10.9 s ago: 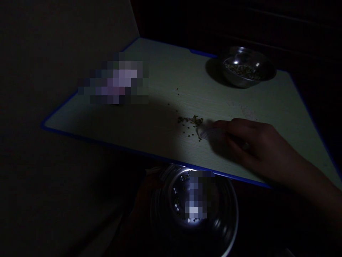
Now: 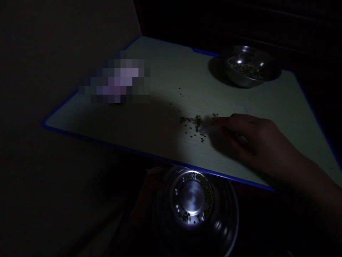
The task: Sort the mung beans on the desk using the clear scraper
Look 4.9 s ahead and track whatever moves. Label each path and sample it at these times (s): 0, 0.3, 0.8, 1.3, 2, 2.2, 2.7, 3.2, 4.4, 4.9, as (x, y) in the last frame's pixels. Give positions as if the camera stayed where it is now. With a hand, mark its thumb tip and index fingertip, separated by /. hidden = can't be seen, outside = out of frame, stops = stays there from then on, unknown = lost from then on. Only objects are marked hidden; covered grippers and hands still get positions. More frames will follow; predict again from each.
clear plastic scraper: (209, 128) (209, 124) (207, 123) (205, 122) (207, 119) (206, 120) (205, 120) (207, 126) (212, 130) (210, 130)
left hand: (156, 169)/(159, 167) (160, 166)/(161, 164) (158, 169)/(162, 169) (164, 176)/(169, 178) (163, 175)/(168, 177) (163, 177)/(170, 177) (164, 180)/(168, 185) (165, 173)/(170, 175) (160, 176)/(151, 184) (156, 173)/(159, 172)
right hand: (226, 137)/(213, 125) (225, 133)/(212, 120) (223, 133)/(211, 120) (222, 132)/(208, 118) (221, 131)/(209, 120) (220, 131)/(207, 120) (219, 131)/(206, 121) (227, 139)/(212, 129) (231, 135)/(218, 128) (227, 135)/(214, 128)

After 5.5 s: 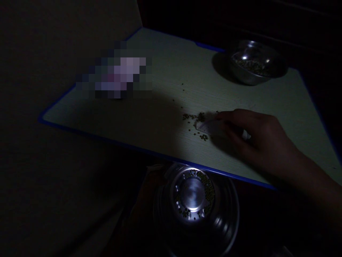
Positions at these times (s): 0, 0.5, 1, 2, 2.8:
clear plastic scraper: (208, 126) (218, 117) (201, 117) (208, 120) (200, 114)
left hand: (165, 170)/(170, 172) (165, 174)/(169, 174) (160, 177)/(167, 178) (158, 179)/(161, 172) (158, 173)/(163, 171)
right hand: (227, 132)/(213, 119) (233, 124)/(224, 116) (220, 125)/(205, 120) (226, 125)/(216, 119) (213, 116)/(203, 113)

